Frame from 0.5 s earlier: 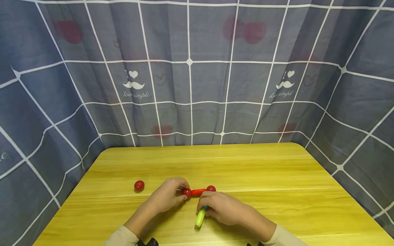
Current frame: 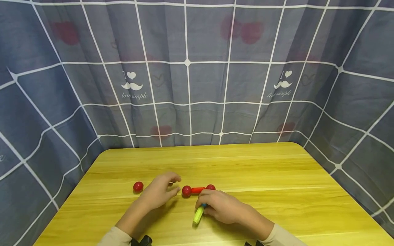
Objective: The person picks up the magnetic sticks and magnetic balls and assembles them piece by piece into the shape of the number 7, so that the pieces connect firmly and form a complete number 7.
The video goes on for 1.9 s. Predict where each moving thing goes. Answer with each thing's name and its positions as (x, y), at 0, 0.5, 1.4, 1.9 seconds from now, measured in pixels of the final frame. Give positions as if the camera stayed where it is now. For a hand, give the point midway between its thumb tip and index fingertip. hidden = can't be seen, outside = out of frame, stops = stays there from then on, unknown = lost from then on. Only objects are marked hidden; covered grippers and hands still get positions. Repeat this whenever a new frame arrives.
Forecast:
red magnetic ball: (138, 187) (142, 187) (149, 189) (165, 197)
left hand: (178, 187) (151, 177) (147, 193) (165, 200)

